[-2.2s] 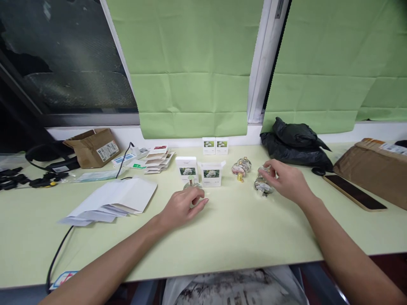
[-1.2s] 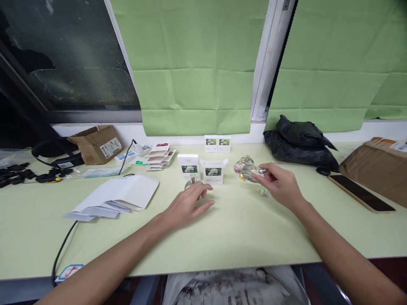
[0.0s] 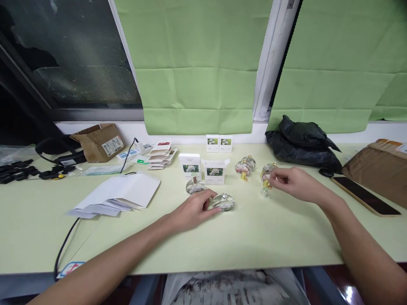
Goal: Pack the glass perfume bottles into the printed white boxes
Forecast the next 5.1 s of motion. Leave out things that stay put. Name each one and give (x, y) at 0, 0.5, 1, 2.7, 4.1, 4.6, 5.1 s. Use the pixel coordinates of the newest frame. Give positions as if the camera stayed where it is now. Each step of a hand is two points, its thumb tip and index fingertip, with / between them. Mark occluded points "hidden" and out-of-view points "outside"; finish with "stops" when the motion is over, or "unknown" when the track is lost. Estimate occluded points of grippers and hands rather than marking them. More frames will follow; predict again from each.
small silver spray pump: (266, 194) (268, 191) (231, 192) (228, 191) stops
left hand: (220, 209)/(217, 202) (220, 209)/(218, 201) (219, 206)/(215, 206) (218, 199)/(213, 205) unknown
right hand: (271, 181)/(276, 186) (275, 194)/(279, 196) (235, 192)/(233, 190) (231, 189)/(228, 187) (230, 191)/(229, 193) stops

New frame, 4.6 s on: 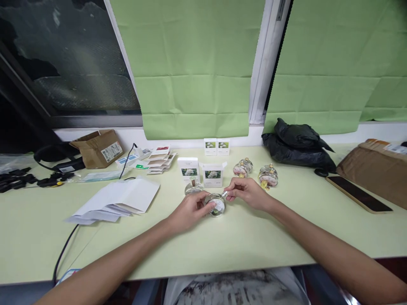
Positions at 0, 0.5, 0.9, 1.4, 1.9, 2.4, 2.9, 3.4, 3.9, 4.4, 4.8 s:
oval clear glass perfume bottle: (216, 204) (216, 203) (215, 202) (218, 202) (220, 203) (221, 198) stops
silver perfume bottle cap: hidden hidden (263, 190) (263, 190) (263, 190) (263, 190) (261, 189) (237, 180) (222, 186) stops
right hand: (227, 193)/(228, 195) (226, 193)/(228, 194) (227, 190)/(225, 192) (226, 193)/(221, 193) (222, 195)/(227, 194) (226, 202)/(223, 194) (257, 189)/(259, 183) (242, 182)/(239, 179) (228, 187)/(218, 181) stops

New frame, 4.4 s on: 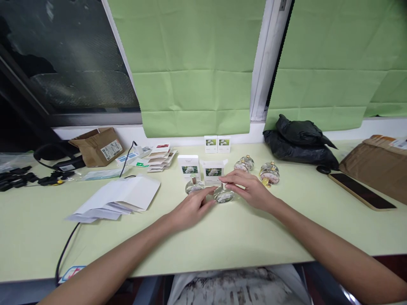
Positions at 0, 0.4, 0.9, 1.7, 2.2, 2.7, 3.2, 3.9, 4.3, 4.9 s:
oval clear glass perfume bottle: (224, 195) (223, 195) (225, 196) (230, 185) (230, 185) (232, 183) stops
silver perfume bottle cap: (224, 186) (224, 186) (225, 187) (231, 177) stops
plain white cardboard box insert: (133, 192) (133, 192) (133, 192) (133, 192) (133, 192) (133, 189) (134, 189) (195, 191) (224, 198) (225, 198)
left hand: (215, 201)/(217, 189) (215, 201)/(218, 188) (211, 198)/(216, 188) (205, 193)/(198, 186) (200, 198)/(195, 182) (156, 188)/(141, 174) (153, 194)/(149, 181) (194, 202)/(180, 173) (219, 208)/(209, 182) (213, 198)/(210, 177)
right hand: (230, 186)/(218, 180) (229, 187)/(219, 180) (226, 197)/(220, 180) (232, 185)/(236, 184) (232, 184)/(235, 173) (230, 196)/(228, 192) (231, 194)/(227, 190) (227, 203)/(224, 198) (231, 200)/(229, 204) (235, 195)/(230, 193)

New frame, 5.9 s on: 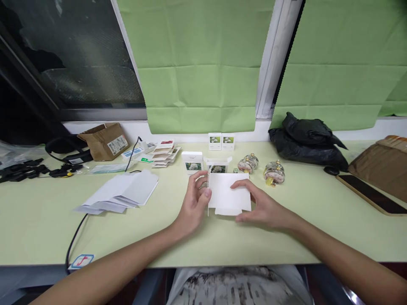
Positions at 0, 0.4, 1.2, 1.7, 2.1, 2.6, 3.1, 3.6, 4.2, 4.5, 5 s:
plain white cardboard box insert: (228, 193) (230, 190) (230, 189) (229, 192) (226, 191) (227, 193) (229, 194) (232, 182) (233, 179) (240, 171) (253, 160)
white perfume box with flower print: (193, 163) (193, 163) (193, 163) (193, 163) (193, 163) (193, 163) (193, 163) (193, 163) (190, 164) (183, 166) (235, 206)
left hand: (209, 188)/(207, 174) (209, 192)/(208, 171) (225, 199)/(227, 190) (224, 199)/(227, 193) (226, 201)/(223, 186) (228, 204)/(225, 189) (226, 206)/(224, 192) (192, 164)/(177, 144) (188, 162)/(181, 155) (177, 166)/(165, 152) (226, 210)/(218, 199)
right hand: (238, 217)/(233, 191) (238, 196)/(236, 189) (237, 200)/(237, 188) (238, 199)/(244, 169) (245, 192)/(233, 187) (240, 199)/(238, 193) (241, 200)/(236, 191) (245, 189)/(238, 177) (246, 186)/(240, 178) (252, 177)/(247, 169) (265, 165)/(255, 161)

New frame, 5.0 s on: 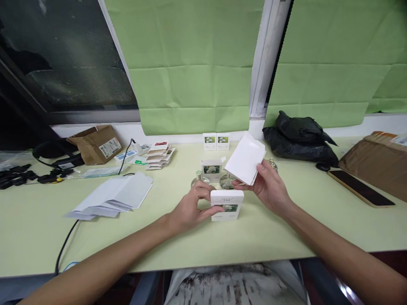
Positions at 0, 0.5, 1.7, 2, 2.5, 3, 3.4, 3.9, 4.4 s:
plain white cardboard box insert: (245, 159) (244, 158) (254, 182) (252, 182) (245, 165) (229, 172) (230, 174) (235, 173) (235, 174)
left hand: (220, 210)/(211, 199) (223, 207)/(214, 194) (207, 202)/(215, 202) (206, 203)/(216, 201) (203, 204)/(217, 198) (205, 201)/(217, 199) (206, 201)/(218, 199) (213, 206)/(221, 198) (212, 204)/(219, 198)
right hand: (257, 164)/(248, 160) (255, 165)/(248, 160) (256, 199)/(270, 177) (254, 199)/(266, 177) (251, 178)/(253, 164) (240, 181)/(235, 166) (240, 184)/(238, 158) (243, 181)/(240, 155) (246, 186)/(240, 164)

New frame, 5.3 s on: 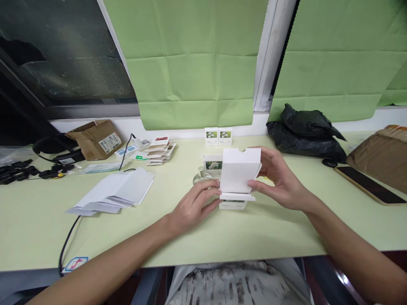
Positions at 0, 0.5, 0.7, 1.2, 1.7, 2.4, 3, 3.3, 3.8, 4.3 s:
plain white cardboard box insert: (240, 171) (237, 184) (238, 187) (239, 193) (238, 200) (233, 209) (229, 214) (229, 213) (229, 212) (227, 205)
white perfume box with flower print: (235, 200) (235, 198) (236, 199) (239, 201) (238, 209) (233, 213) (230, 217) (230, 216) (231, 216) (228, 211)
left hand: (217, 202)/(222, 193) (218, 201)/(218, 182) (219, 201)/(223, 187) (221, 208)/(226, 197) (236, 238)/(235, 187) (231, 226)/(241, 195) (230, 224)/(238, 193) (230, 224)/(236, 193) (228, 224)/(234, 195) (227, 223)/(232, 191)
right hand: (251, 185)/(251, 150) (250, 193)/(239, 178) (250, 194)/(240, 183) (253, 197)/(248, 194) (253, 192)/(247, 192) (250, 206)/(242, 207) (248, 207)/(243, 216) (246, 206)/(242, 215) (243, 203)/(237, 212) (239, 202)/(232, 205)

